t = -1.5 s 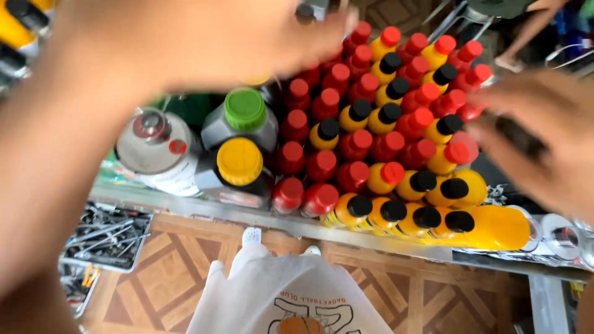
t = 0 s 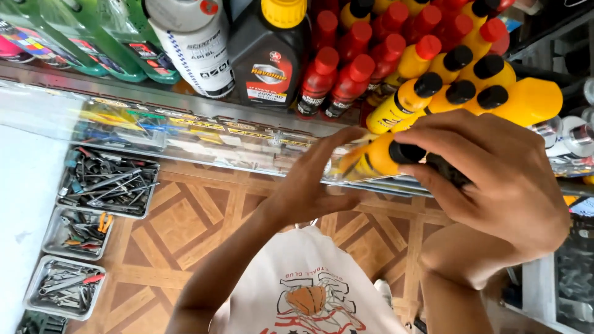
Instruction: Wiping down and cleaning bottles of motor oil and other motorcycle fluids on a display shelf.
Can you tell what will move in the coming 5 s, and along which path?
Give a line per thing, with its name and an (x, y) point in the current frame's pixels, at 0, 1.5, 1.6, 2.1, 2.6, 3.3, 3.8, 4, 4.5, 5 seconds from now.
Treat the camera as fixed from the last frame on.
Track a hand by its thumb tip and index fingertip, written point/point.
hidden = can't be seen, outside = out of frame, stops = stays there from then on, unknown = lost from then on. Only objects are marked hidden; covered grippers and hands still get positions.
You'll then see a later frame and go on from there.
yellow oil bottle with black cap: (376, 158) (334, 163) (333, 168) (327, 158) (328, 161) (321, 161) (312, 160) (312, 159) (306, 162) (316, 157)
dark wiping cloth: (448, 169) (336, 186) (351, 167) (326, 185) (321, 207) (340, 167) (326, 167) (309, 203) (326, 162) (326, 184)
left hand: (358, 203)/(356, 132) (324, 172)/(329, 151) (324, 172)/(330, 152) (308, 167)/(318, 152) (315, 168)/(322, 152) (316, 161)/(331, 151) (302, 153)/(320, 153) (303, 155)/(320, 160) (309, 160)/(323, 155) (309, 155)/(329, 158)
right hand: (410, 168)/(405, 135) (332, 193)/(337, 180) (341, 171)/(353, 155) (318, 189)/(322, 174) (317, 215)/(323, 203) (346, 165)/(352, 150) (327, 166)/(335, 149) (303, 204)/(309, 190) (325, 160)/(331, 145) (334, 178)/(337, 165)

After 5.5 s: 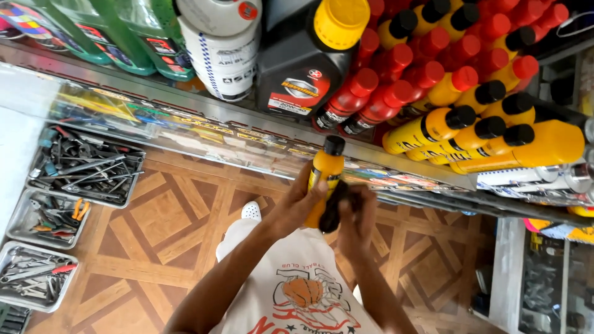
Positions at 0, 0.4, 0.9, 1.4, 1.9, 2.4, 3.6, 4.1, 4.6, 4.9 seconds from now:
yellow oil bottle with black cap: (324, 181) (332, 205) (328, 193) (333, 203) (322, 205) (319, 179) (412, 172) (399, 130) (400, 121) (404, 125)
dark wiping cloth: (335, 206) (345, 175) (348, 168) (359, 174) (358, 175) (348, 226) (510, 182) (460, 130) (461, 116) (459, 117)
left hand: (329, 183)/(330, 157) (343, 224)/(346, 214) (339, 210)/(327, 181) (339, 227)/(340, 199) (326, 219)/(336, 214) (329, 188)/(339, 172) (421, 204)/(444, 150) (416, 143)/(435, 105) (409, 137)/(436, 91) (415, 131)/(429, 96)
right hand: (345, 203)/(346, 193) (357, 185)/(342, 177) (338, 189)/(335, 173) (357, 167)/(354, 156) (364, 172)/(356, 158) (345, 233)/(359, 224) (478, 202)/(467, 149) (453, 136)/(441, 109) (445, 120)/(445, 97) (445, 129)/(449, 98)

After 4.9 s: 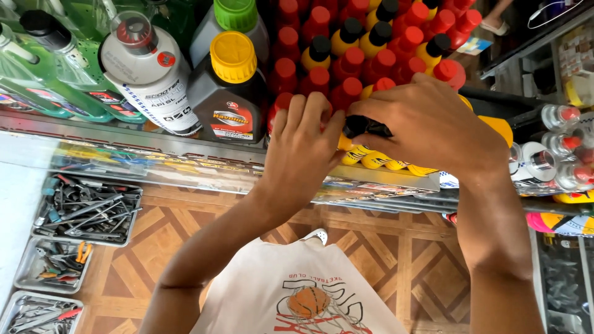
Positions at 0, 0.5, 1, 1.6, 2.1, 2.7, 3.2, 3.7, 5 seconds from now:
dark wiping cloth: (374, 128) (388, 119) (377, 140) (401, 112) (407, 220) (282, 226) (284, 229) (280, 230) (310, 207)
red bottle with black label: (346, 94) (346, 94) (348, 93) (379, 76) (384, 175) (287, 188) (291, 191) (282, 194) (295, 217)
left hand: (339, 145)/(338, 112) (331, 133)/(337, 108) (330, 138)/(336, 119) (329, 138)/(334, 122) (353, 250)/(365, 166) (272, 200)/(287, 178) (262, 192)/(280, 184) (255, 199)/(276, 183) (283, 211)/(301, 205)
right hand: (363, 140)/(362, 111) (372, 133)/(365, 103) (372, 103)/(356, 77) (426, 57)/(409, 47) (427, 174)/(403, 118) (286, 237)/(292, 219) (279, 241)/(278, 228) (286, 249)/(286, 240) (313, 208)/(314, 202)

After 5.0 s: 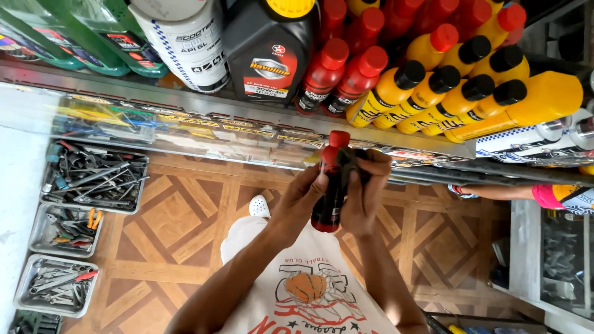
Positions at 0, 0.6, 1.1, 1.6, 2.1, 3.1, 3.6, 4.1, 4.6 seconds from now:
dark wiping cloth: (352, 170) (335, 175) (350, 168) (344, 172) (346, 162) (342, 167) (349, 165) (341, 171) (312, 215)
red bottle with black label: (330, 182) (323, 174) (327, 178) (323, 179) (325, 169) (326, 163) (330, 162) (327, 161) (308, 161)
left hand: (325, 173)/(341, 168) (315, 169)/(329, 157) (319, 174)/(333, 158) (318, 173)/(328, 150) (323, 168)/(327, 145) (321, 161)/(330, 147) (331, 167)/(333, 142) (323, 163)/(330, 149) (328, 176)/(319, 145)
right hand: (356, 171)/(357, 165) (341, 179)/(338, 171) (351, 169)/(352, 159) (343, 171)/(345, 160) (347, 164)/(347, 154) (345, 169)/(347, 161) (350, 167)/(353, 158) (343, 174)/(344, 167) (318, 193)/(300, 188)

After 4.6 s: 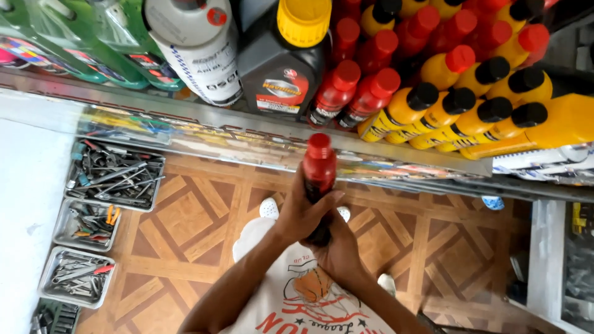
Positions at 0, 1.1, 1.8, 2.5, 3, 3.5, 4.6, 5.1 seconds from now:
dark wiping cloth: (320, 232) (361, 177) (376, 179) outside hidden hidden hidden hidden
red bottle with black label: (318, 181) (321, 192) (320, 192) (478, 110) (489, 37) (462, 25) (438, 61) (438, 61)
red bottle with black label: (418, 32) (418, 32) (418, 32) hidden hidden hidden hidden (458, 14)
left hand: (338, 197)/(330, 165) (327, 219)/(313, 193) (324, 218)/(314, 187) (456, 161)/(488, 34) (555, 3)/outside (453, 44)/(447, 2) (412, 4)/(424, 3) (443, 6)/(437, 9)
right hand: (327, 210)/(309, 204) (350, 184)/(362, 154) (368, 161)/(369, 187) (499, 79)/outside unknown

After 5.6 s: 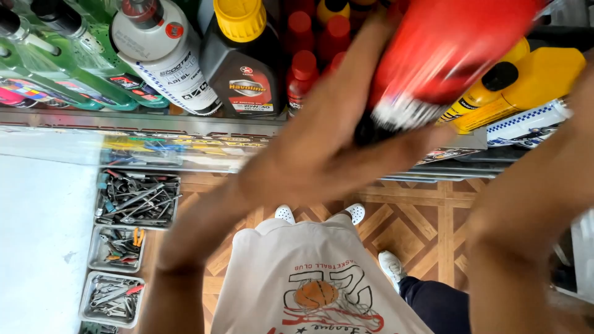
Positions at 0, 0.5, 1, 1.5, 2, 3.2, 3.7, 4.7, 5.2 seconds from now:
dark wiping cloth: hidden (361, 162) (343, 173) (339, 192) (344, 185) (353, 192) (367, 176) (344, 207) (318, 224)
red bottle with black label: (441, 60) (342, 176) (335, 186) (332, 191) (332, 196) (332, 191) (342, 186) (335, 183) (316, 181)
left hand: (444, 149)/(426, 6) (343, 191)/(340, 148) (309, 195)/(330, 162) (297, 183)/(328, 163) (324, 189)/(334, 168) (331, 194)/(335, 173) (337, 192)/(343, 165) (328, 202)/(327, 165) (308, 193)/(315, 169)
right hand: (576, 60)/(573, 63) (351, 179)/(364, 158) (343, 195)/(342, 178) (334, 210)/(325, 200) (342, 200)/(343, 183) (353, 195)/(362, 182) (363, 186)/(376, 176) (334, 214)/(346, 204) (309, 239)/(319, 226)

